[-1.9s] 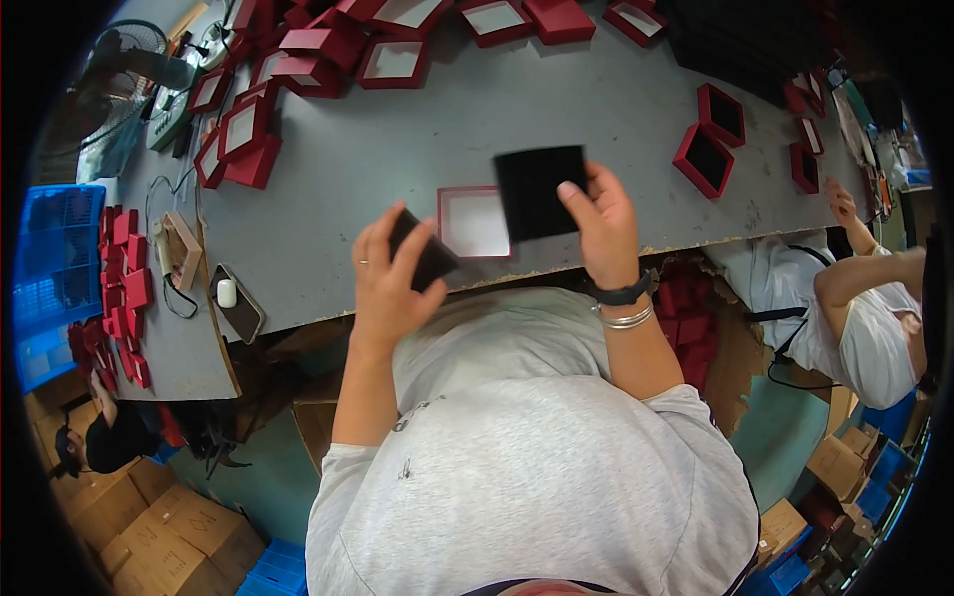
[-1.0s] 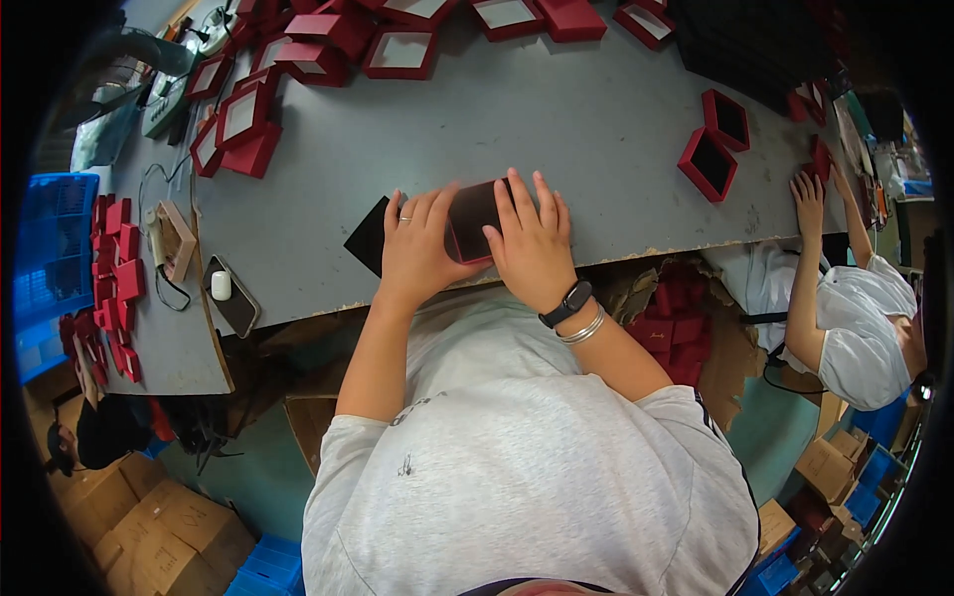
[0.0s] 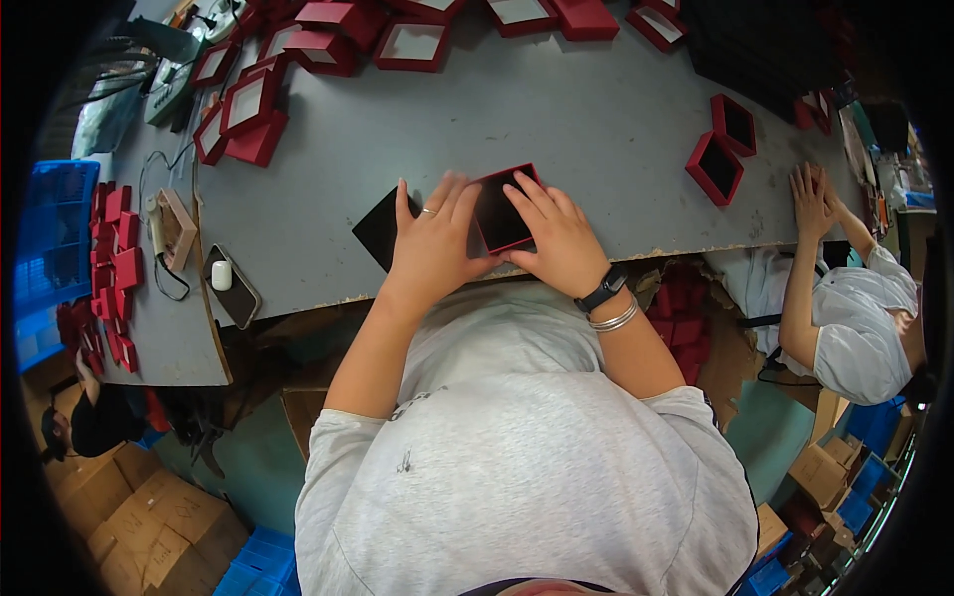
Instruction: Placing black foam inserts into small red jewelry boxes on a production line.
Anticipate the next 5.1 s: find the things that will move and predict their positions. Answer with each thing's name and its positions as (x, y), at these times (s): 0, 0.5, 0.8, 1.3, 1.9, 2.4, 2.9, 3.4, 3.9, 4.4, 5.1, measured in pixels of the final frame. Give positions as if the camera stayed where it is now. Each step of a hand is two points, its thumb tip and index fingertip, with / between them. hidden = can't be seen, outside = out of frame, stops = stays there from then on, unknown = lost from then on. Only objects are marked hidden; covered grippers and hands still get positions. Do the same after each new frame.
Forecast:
red jewelry box: (507, 210) (668, 168) (719, 172) stops
black foam insert: (504, 212) (671, 168) (723, 170) stops
red jewelry box: (413, 46) (413, 46) (413, 45) (524, 179) (531, 209) (518, 214) (530, 194) (538, 198) (578, 183) (647, 136) (648, 143)
black foam insert: (379, 229) (406, 228) (409, 226) (478, 231) (550, 189) (521, 203) (530, 191) (536, 194) (578, 181) (652, 134) (651, 140)
red jewelry box: outside outside outside outside outside outside outside outside outside (470, 45) (407, 205)
left hand: (495, 257)/(477, 185) (436, 246)/(388, 192) (440, 242)/(398, 190) (498, 265)/(487, 197) (538, 240)/(500, 158) (519, 244)/(493, 179) (509, 249)/(516, 219) (505, 236)/(502, 231) (455, 151)/(451, 118) (457, 100)/(462, 88) (402, 248)/(389, 235)
right hand: (514, 252)/(511, 188) (648, 166)/(668, 135) (437, 83)/(429, 51) (539, 227)/(547, 172) (569, 191)/(580, 168) (520, 242)/(551, 188) (543, 255)/(534, 222) (534, 248)/(522, 202) (590, 225)/(581, 193) (628, 160)/(636, 132) (586, 139)/(608, 96)

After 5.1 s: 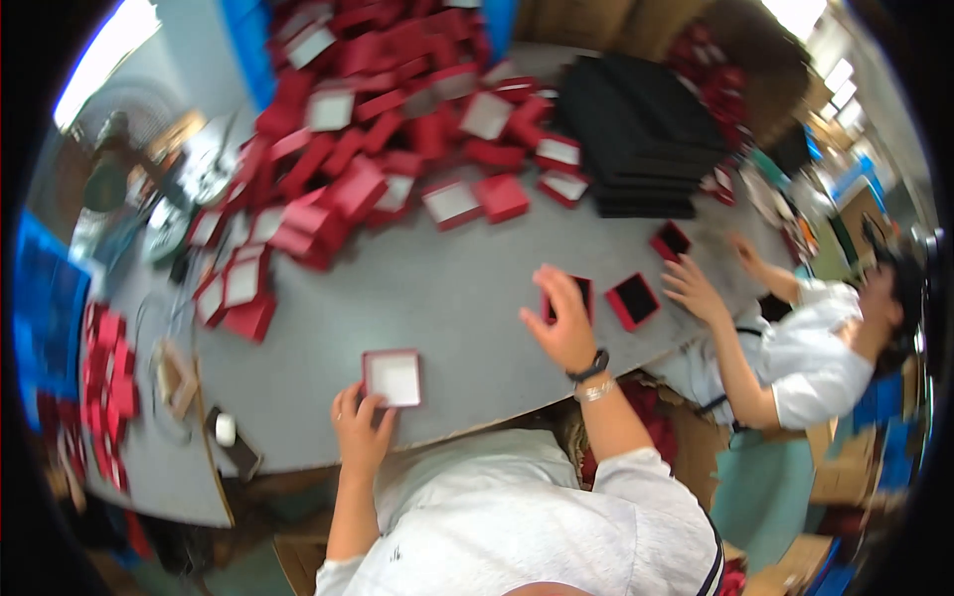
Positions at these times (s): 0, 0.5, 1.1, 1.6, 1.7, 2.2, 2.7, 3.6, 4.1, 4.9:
red jewelry box: (392, 378) (396, 389) (386, 412) (291, 394) (243, 417) (390, 349) (442, 380) (422, 394) (424, 395) (431, 395)
black foam insert: hidden hidden hidden hidden hidden (474, 389) (480, 372) (423, 393) (423, 396) (431, 395)
large black foam sheet: (644, 104) (662, 98) (665, 84) (441, 182) (402, 261) (358, 400) stops
left hand: (390, 413)/(379, 402) (388, 427)/(378, 413) (364, 428)/(368, 431) (313, 423)/(303, 421) (278, 437)/(267, 438) (395, 382)/(382, 376) (451, 411)/(437, 405) (433, 423)/(400, 352) (427, 425)/(398, 358) (436, 425)/(397, 354)
right hand: (526, 313)/(539, 275) (678, 128)/(710, 111) (678, 118)/(686, 101) (538, 292)/(516, 251) (484, 364)/(457, 332) (487, 414)/(463, 368) (471, 416)/(466, 350) (423, 413)/(410, 365) (433, 432)/(430, 382) (431, 430)/(407, 388)

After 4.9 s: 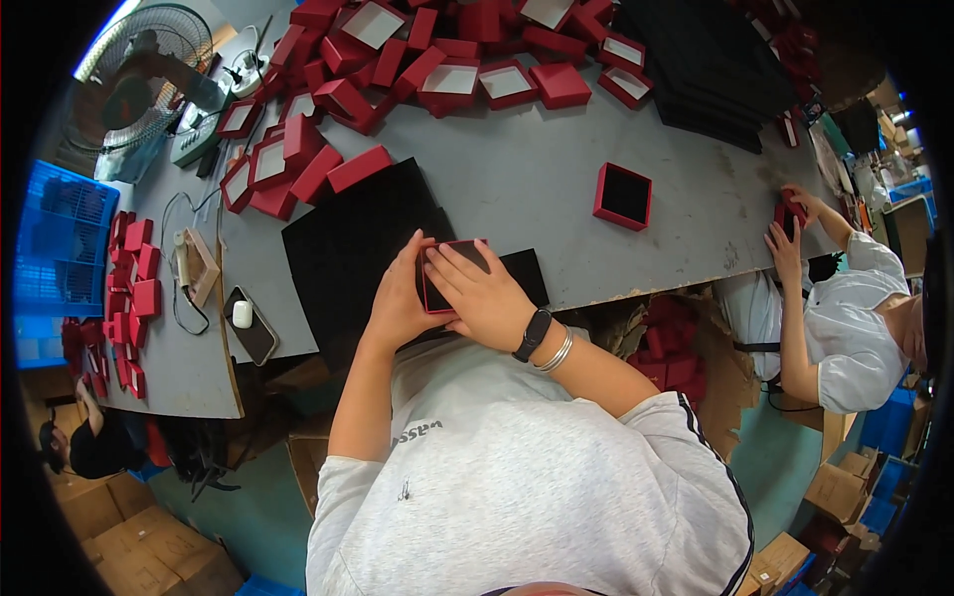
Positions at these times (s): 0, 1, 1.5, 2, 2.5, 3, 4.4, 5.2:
red jewelry box: (455, 276) (642, 188) (702, 183) stops
black foam insert: (455, 274) (646, 187) (706, 181) stops
red jewelry box: (316, 173) (315, 166) (388, 225) (431, 298) (434, 301) (436, 291) (650, 229) (651, 231)
black foam insert: (522, 277) (522, 277) (513, 285) (513, 279) (435, 295) (432, 291) (652, 227) (656, 229)
red jewelry box: (359, 168) (359, 168) (359, 168) (359, 168) (359, 168) (359, 168) (324, 177) (406, 228)
left hand: (458, 313)/(421, 230) (358, 199)/(331, 154) (348, 241)/(345, 221) (406, 286)/(396, 263) (449, 337)/(389, 256) (448, 336)/(401, 255) (330, 208)/(320, 200) (403, 267)/(397, 261)
right hand: (452, 318)/(429, 268) (638, 220)/(642, 207) (499, 324)/(488, 267) (478, 339)/(478, 266) (448, 333)/(417, 286) (440, 339)/(422, 289) (632, 238)/(678, 218) (521, 167)/(525, 155)

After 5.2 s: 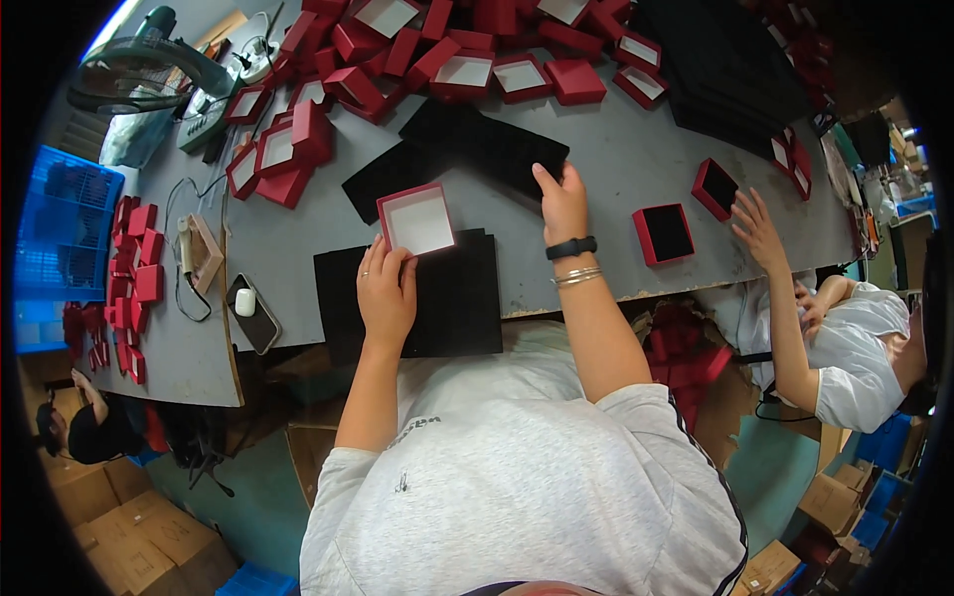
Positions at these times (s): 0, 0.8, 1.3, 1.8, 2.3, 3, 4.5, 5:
red jewelry box: (416, 221) (426, 225) (428, 235) (459, 260) (482, 274) (511, 291) (669, 207) (669, 207)
black foam insert: hidden (471, 289) (477, 282) (498, 256) (487, 272) (511, 298) (672, 204) (672, 204)
black foam strip: (486, 145) (465, 193) stops
left hand: (410, 259)/(404, 253) (417, 273)/(413, 265) (417, 278)/(412, 269) (472, 302)/(464, 297) (470, 315)/(432, 282) (497, 323)/(465, 261) (442, 322)/(408, 249) (444, 317)/(407, 250)
right hand: (534, 163)/(539, 151) (480, 291)/(484, 282) (487, 279)/(483, 267) (514, 250)/(519, 223) (498, 269)/(518, 226) (517, 272)/(524, 239) (558, 239)/(569, 208) (456, 115)/(455, 58)

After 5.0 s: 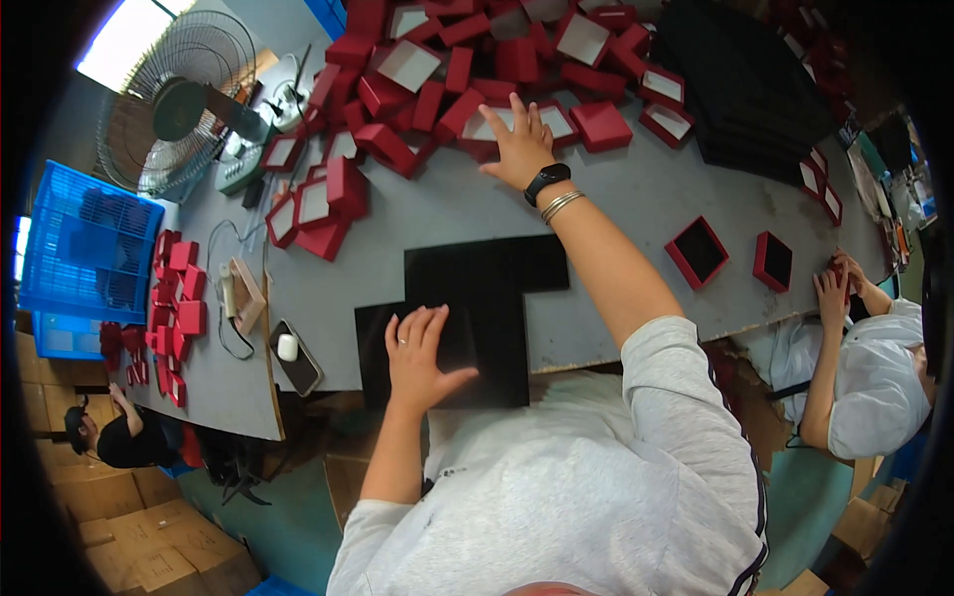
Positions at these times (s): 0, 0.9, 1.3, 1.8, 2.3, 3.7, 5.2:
red jewelry box: (483, 130) (598, 247) (504, 340) (461, 348) (469, 352) (571, 292) (760, 246)
black foam insert: hidden (412, 329) (391, 330) (454, 333) (468, 336) (580, 280) hidden
red jewelry box: hidden (614, 227) (614, 227) (614, 227) (614, 227) (614, 227) (521, 335)
left hand: (479, 372)/(442, 309) (409, 359)/(404, 300) (350, 352)/(372, 289) (485, 379)/(428, 298) (488, 386)/(437, 298) (488, 380)/(448, 314) (535, 361)/(518, 295)
right hand: (485, 169)/(479, 111) (589, 267)/(565, 224) (496, 375)/(474, 352) (452, 335)/(450, 292) (484, 334)/(487, 293) (600, 325)/(598, 316) (520, 342)/(527, 303)

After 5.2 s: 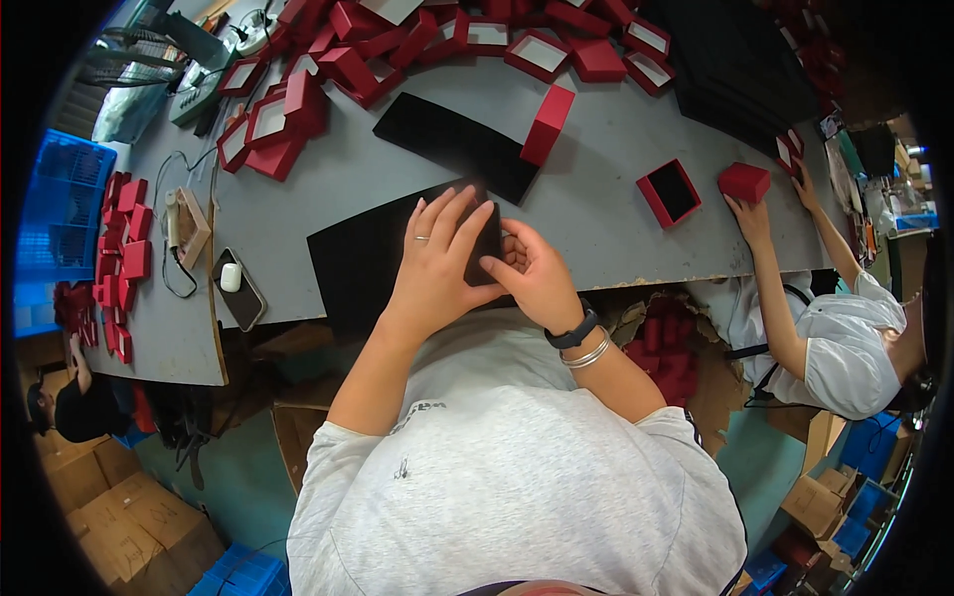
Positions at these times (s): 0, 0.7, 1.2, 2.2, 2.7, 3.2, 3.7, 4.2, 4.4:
red jewelry box: (484, 250) (452, 248) (456, 244) (458, 240) (541, 198) (722, 173) stops
black foam insert: (474, 238) (454, 239) (455, 244) (456, 240) (542, 198) (723, 171) stops
red jewelry box: (547, 124) (547, 124) (547, 124) (547, 124) (547, 124) (547, 124) (580, 143) (590, 205) (590, 205)
left hand: (497, 283)/(484, 205) (459, 292)/(422, 209) (461, 289)/(434, 220) (454, 282)/(429, 268) (447, 292)/(436, 247) (426, 282)/(417, 246) (439, 299)/(423, 245) (449, 311)/(440, 267) (448, 309)/(439, 269)
right hand: (483, 258)/(490, 221) (485, 241)/(483, 215) (478, 253)/(474, 236) (483, 278)/(477, 269) (565, 247)/(562, 235) (565, 148)/(611, 107) (565, 175)/(576, 147) (459, 304)/(454, 265) (455, 311)/(447, 273)

